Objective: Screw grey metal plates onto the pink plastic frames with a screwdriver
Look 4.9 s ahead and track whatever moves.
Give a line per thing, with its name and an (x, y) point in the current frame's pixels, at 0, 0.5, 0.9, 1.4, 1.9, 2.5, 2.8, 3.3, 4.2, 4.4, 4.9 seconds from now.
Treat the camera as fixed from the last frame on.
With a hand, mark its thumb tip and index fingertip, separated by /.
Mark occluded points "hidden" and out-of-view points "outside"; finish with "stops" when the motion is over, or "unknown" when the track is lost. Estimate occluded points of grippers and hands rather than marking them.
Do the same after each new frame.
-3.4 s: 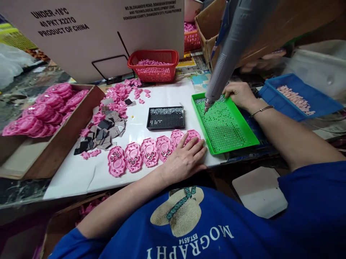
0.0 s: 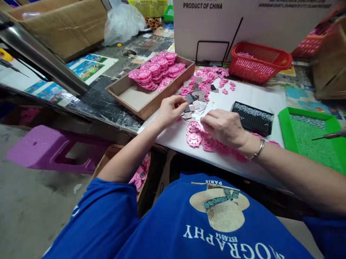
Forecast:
pink plastic frame: (194, 135) (193, 131) (186, 130) (187, 139) (190, 135) stops
grey metal plate: hidden (220, 113) (221, 116) hidden hidden (191, 137) stops
grey metal plate: hidden hidden hidden hidden hidden hidden (197, 105) (214, 125) (209, 139) stops
left hand: (189, 104)/(187, 108) (191, 143)/(186, 138) (185, 139)/(178, 127) (178, 135)/(192, 128) (181, 129)/(198, 117) (185, 110)/(185, 106) (185, 110)/(185, 107) (215, 126)/(215, 119) (186, 104)/(184, 103) (186, 104)/(183, 102) (188, 102)/(187, 96)
right hand: (203, 120)/(205, 123) (226, 115)/(224, 117) (227, 118)/(226, 119) (215, 129)/(211, 129) (194, 138)/(196, 141) (192, 110)/(192, 110) (200, 107)/(201, 111) (224, 131)/(221, 134) (213, 122)/(214, 124) (200, 105)/(202, 105) (201, 101)/(203, 102)

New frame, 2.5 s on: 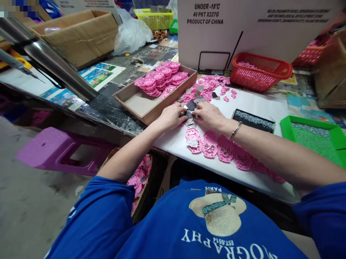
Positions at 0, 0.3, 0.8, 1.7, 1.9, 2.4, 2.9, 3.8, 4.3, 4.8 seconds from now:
grey metal plate: hidden (198, 112) (215, 132) (211, 146) stops
grey metal plate: hidden hidden hidden hidden hidden (202, 108) (233, 149) (227, 152) stops
dark grey metal plate: hidden hidden hidden hidden hidden hidden (195, 105) (251, 149) (243, 159) (244, 157)
left hand: (187, 117)/(187, 113) (187, 116)/(187, 113) (215, 133)/(216, 127) (188, 111)/(186, 109) (188, 111)/(185, 109) (190, 109)/(189, 103) (191, 104)/(189, 105) (234, 130)/(232, 126) (189, 110)/(187, 108) (191, 114)/(192, 110)
right hand: (194, 117)/(194, 116) (201, 114)/(203, 118) (224, 138)/(221, 141) (213, 130)/(215, 131) (201, 112)/(203, 112) (202, 108)/(204, 109) (236, 148)/(235, 149) (250, 147)/(248, 150) (242, 153)/(244, 155) (206, 119)/(208, 116)

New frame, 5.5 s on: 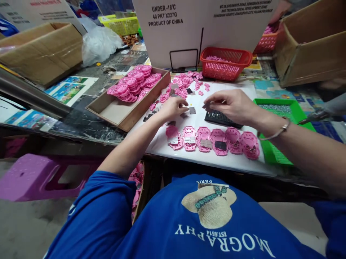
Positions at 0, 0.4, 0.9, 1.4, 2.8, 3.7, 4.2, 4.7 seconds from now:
grey metal plate: (206, 106) (249, 139) (239, 146) hidden (246, 144) hidden hidden hidden
dark grey metal plate: hidden (191, 107) (215, 112) (257, 134) (257, 161) (259, 148) (255, 144) (254, 146)
left hand: (187, 109)/(187, 107) (191, 113)/(192, 108) (212, 110)/(210, 112) (265, 138)/(254, 141) (252, 160)/(257, 161) (258, 145)/(257, 141) (255, 145)/(255, 143) (253, 147)/(253, 145)
right hand: (208, 106)/(202, 105) (248, 138)/(245, 138) (239, 136)/(238, 137) (260, 132)/(260, 135) (294, 124)/(299, 105) (316, 139)/(345, 117) outside unknown

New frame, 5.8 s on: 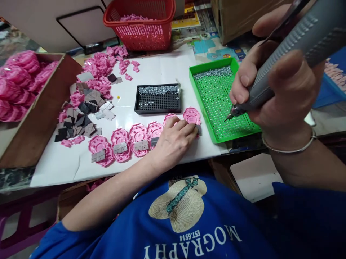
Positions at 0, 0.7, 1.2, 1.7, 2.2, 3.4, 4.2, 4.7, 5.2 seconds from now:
grey electric screwdriver: (295, 50) (296, 90) (296, 90) (291, 91) (289, 92) (263, 74) (269, 64) (317, 87) (308, 94)
dark grey metal plate: (198, 129) (203, 135) (203, 134) (202, 134) (202, 134) (202, 133) (203, 133) stops
left hand: (194, 134)/(197, 130) (200, 140)/(203, 136) (200, 140)/(203, 136) (198, 138)/(202, 135) (198, 139)/(200, 134) (199, 140)/(199, 135) (199, 141)/(198, 139) (199, 138)/(203, 135) (202, 138)/(204, 136)
right hand: (277, 59)/(267, 29) (248, 115)/(249, 85) (242, 117)/(248, 90) (241, 117)/(246, 89) (241, 119)/(246, 88) (214, 99)/(217, 94) (206, 108)/(214, 88) (260, 110)/(273, 77) (249, 116)/(260, 89)

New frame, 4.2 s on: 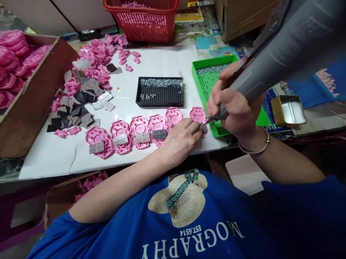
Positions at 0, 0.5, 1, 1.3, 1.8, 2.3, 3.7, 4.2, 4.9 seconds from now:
grey electric screwdriver: (276, 58) (321, 79) (312, 86) (310, 81) (299, 83) (288, 82) (297, 69) (319, 74) (326, 67)
left hand: (200, 135)/(199, 133) (200, 132)/(204, 129) (204, 132)/(205, 130) (203, 132)/(205, 129) (196, 129)/(208, 110) (196, 128)/(210, 108) (195, 128)/(208, 112) (196, 131)/(211, 110) (194, 131)/(208, 111)
right hand: (216, 97)/(224, 78) (267, 99)/(281, 69) (255, 106)/(267, 81) (252, 105)/(264, 76) (243, 108)/(253, 72) (237, 106)/(246, 74) (227, 111)/(233, 82) (255, 99)/(268, 71) (261, 92)/(274, 63)

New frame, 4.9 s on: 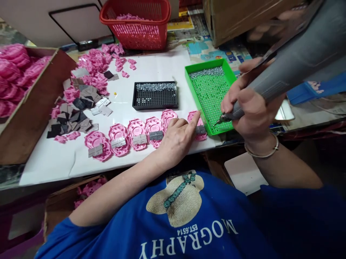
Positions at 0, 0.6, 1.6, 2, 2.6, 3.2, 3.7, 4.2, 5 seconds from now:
grey electric screwdriver: (287, 68) (253, 77) (290, 71) (307, 68) (293, 70) (288, 68) (243, 70) (243, 74) (256, 58)
left hand: (189, 131)/(200, 111) (192, 131)/(198, 114) (193, 131)/(198, 115) (194, 134)/(200, 119) (198, 146)/(201, 137) (199, 150)/(205, 138) (199, 149)/(205, 138) (200, 149)/(205, 138) (203, 147)/(203, 141)
right hand: (239, 91)/(248, 66) (206, 112)/(209, 83) unknown

